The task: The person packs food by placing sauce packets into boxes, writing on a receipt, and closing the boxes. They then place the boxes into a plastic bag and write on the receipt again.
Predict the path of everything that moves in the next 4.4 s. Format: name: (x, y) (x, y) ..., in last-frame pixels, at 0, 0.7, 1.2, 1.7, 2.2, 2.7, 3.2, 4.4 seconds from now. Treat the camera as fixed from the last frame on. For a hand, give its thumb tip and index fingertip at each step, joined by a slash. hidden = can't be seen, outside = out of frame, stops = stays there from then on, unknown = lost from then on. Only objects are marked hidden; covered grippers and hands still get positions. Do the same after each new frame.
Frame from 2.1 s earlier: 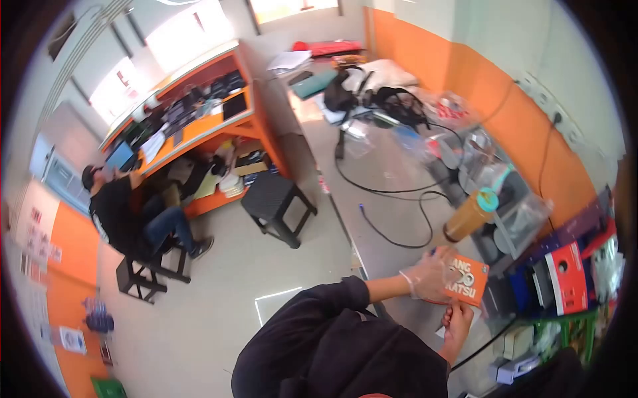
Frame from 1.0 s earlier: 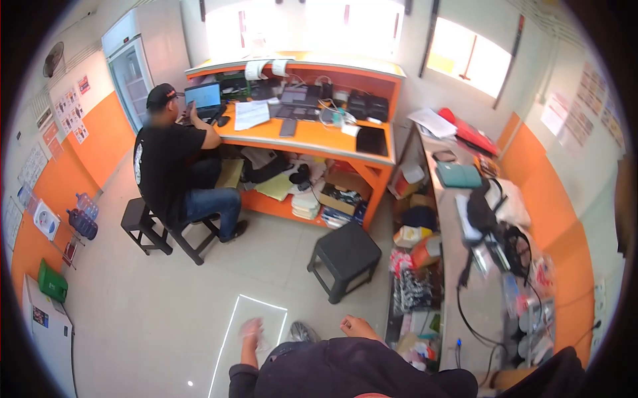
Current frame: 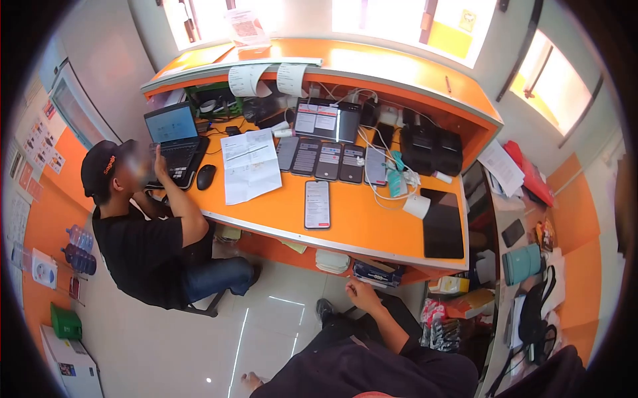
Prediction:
left hand: (248, 372)/(246, 372) (380, 397)/(379, 387) unknown
right hand: (347, 288)/(349, 287) outside unknown

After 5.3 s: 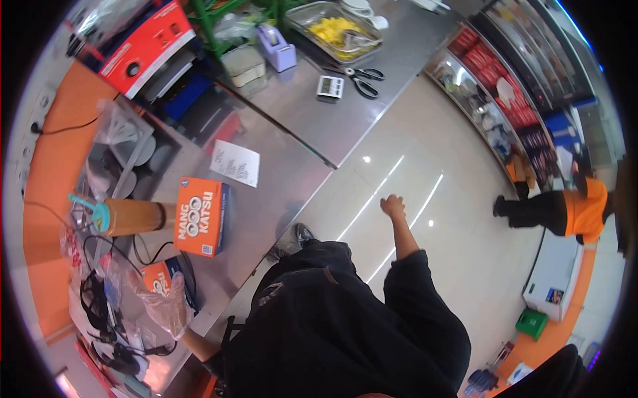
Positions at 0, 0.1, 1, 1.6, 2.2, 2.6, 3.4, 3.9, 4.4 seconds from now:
left hand: (178, 276)/(132, 271) (178, 278)/(130, 273) (213, 257)/(162, 245) (204, 265)/(162, 245) (156, 258)/(155, 254) (157, 261)/(157, 261) (178, 256)/(164, 248) (183, 266)/(159, 249) (198, 260)/(190, 259)
right hand: (378, 200)/(388, 197) (352, 223)/(362, 218) (215, 222)/(177, 234) (171, 221)/(169, 218) (197, 188)/(195, 176) (193, 173)/(190, 168) (203, 195)/(191, 176) (211, 211)/(195, 192) (231, 213)/(224, 204)

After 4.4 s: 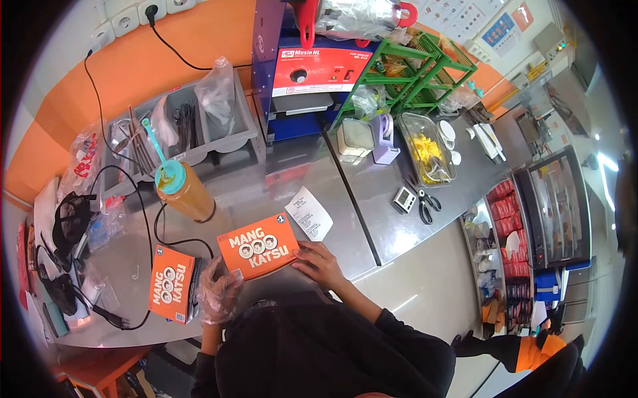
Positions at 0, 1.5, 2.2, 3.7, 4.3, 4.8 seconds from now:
orange Mang Katsu food box: (258, 247) (264, 245) (264, 243) (266, 237) (270, 239) hidden
left hand: (242, 282)/(233, 276) (275, 264)/(253, 243) (271, 264)/(251, 245) (262, 262)/(251, 255) (269, 269)/(263, 252) (367, 198)/(366, 180)
right hand: (298, 261)/(297, 251) (390, 143)/(393, 146) (395, 156)/(395, 157) (280, 257)/(285, 261) (333, 278)/(337, 283) (469, 219)/(470, 219)

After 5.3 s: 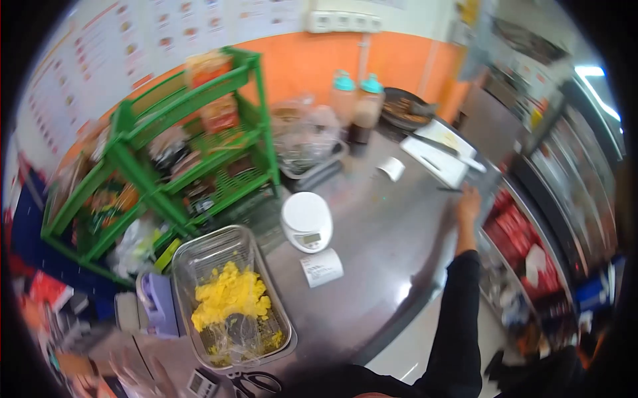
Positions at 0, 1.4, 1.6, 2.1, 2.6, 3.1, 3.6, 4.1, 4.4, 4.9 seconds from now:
orange Mang Katsu food box: hidden outside outside outside outside (114, 397) (116, 395) stops
black pen: (450, 189) (93, 391) (90, 393) (94, 396) (93, 395) (91, 396) (91, 396) (79, 380) (140, 375) (259, 389)
right hand: (461, 200)/(466, 182) outside outside outside outside outside outside (90, 385)/(94, 387) (157, 381)/(170, 384) (270, 386)/(286, 386)

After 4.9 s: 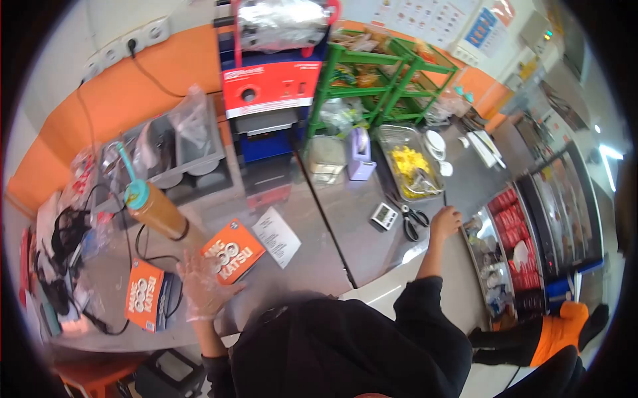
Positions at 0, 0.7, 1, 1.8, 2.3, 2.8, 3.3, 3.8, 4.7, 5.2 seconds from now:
orange Mang Katsu food box: (229, 254) (230, 254) (225, 258) (230, 253) (230, 253) (229, 252) (228, 253) (228, 255) (226, 257) (220, 263)
white paper receipt: (276, 237) (278, 226) (251, 243) (234, 264) (233, 263) (233, 262) (231, 263) (232, 263) (232, 266) (230, 268)
left hand: (243, 285)/(216, 260) (235, 279)/(212, 264) (236, 288)/(207, 256) (239, 274)/(221, 252) (239, 275)/(221, 252) (239, 275)/(221, 253) (239, 277)/(220, 255) (238, 276)/(219, 254) (237, 279)/(219, 255) (222, 373)/(193, 374)
right hand: (441, 207)/(448, 208) (285, 215)/(288, 203) (261, 231)/(260, 227) (288, 205)/(289, 195) (367, 155)/(371, 159) (373, 169)/(374, 168) (370, 178)/(372, 178) (228, 233)/(232, 233) (234, 233)/(218, 234) (253, 276)/(201, 246)

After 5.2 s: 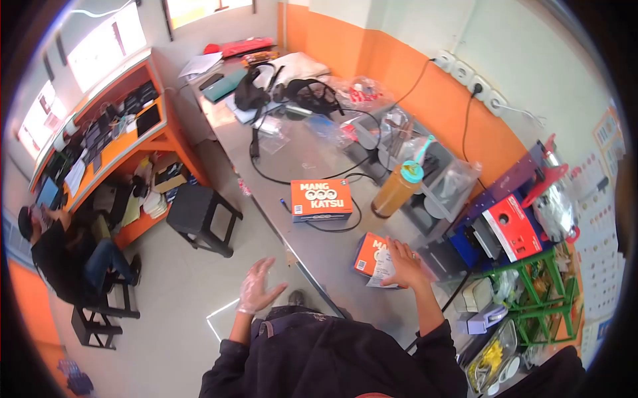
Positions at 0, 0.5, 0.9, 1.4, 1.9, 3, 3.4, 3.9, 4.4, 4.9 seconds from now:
clear plastic bag: hidden hidden hidden (281, 64) (284, 60) (246, 25) (217, 72) (202, 92) (203, 106) (191, 102)
left hand: (286, 286)/(273, 260) (229, 253)/(212, 236) (180, 199)/(173, 189) (188, 138)/(186, 131) (212, 104)/(213, 99) (204, 73)/(209, 73) (207, 97)/(209, 102) (198, 122)/(199, 120) (187, 122)/(187, 121) (181, 124)/(181, 125)
right hand: (383, 288)/(390, 238) (274, 224)/(279, 208) (244, 137)/(248, 140) (278, 87)/(278, 85) (280, 80)/(285, 76) (251, 6)/(251, 8) (200, 99)/(202, 101) (214, 69)/(220, 65) (215, 91)/(228, 94) (213, 89)/(214, 90)

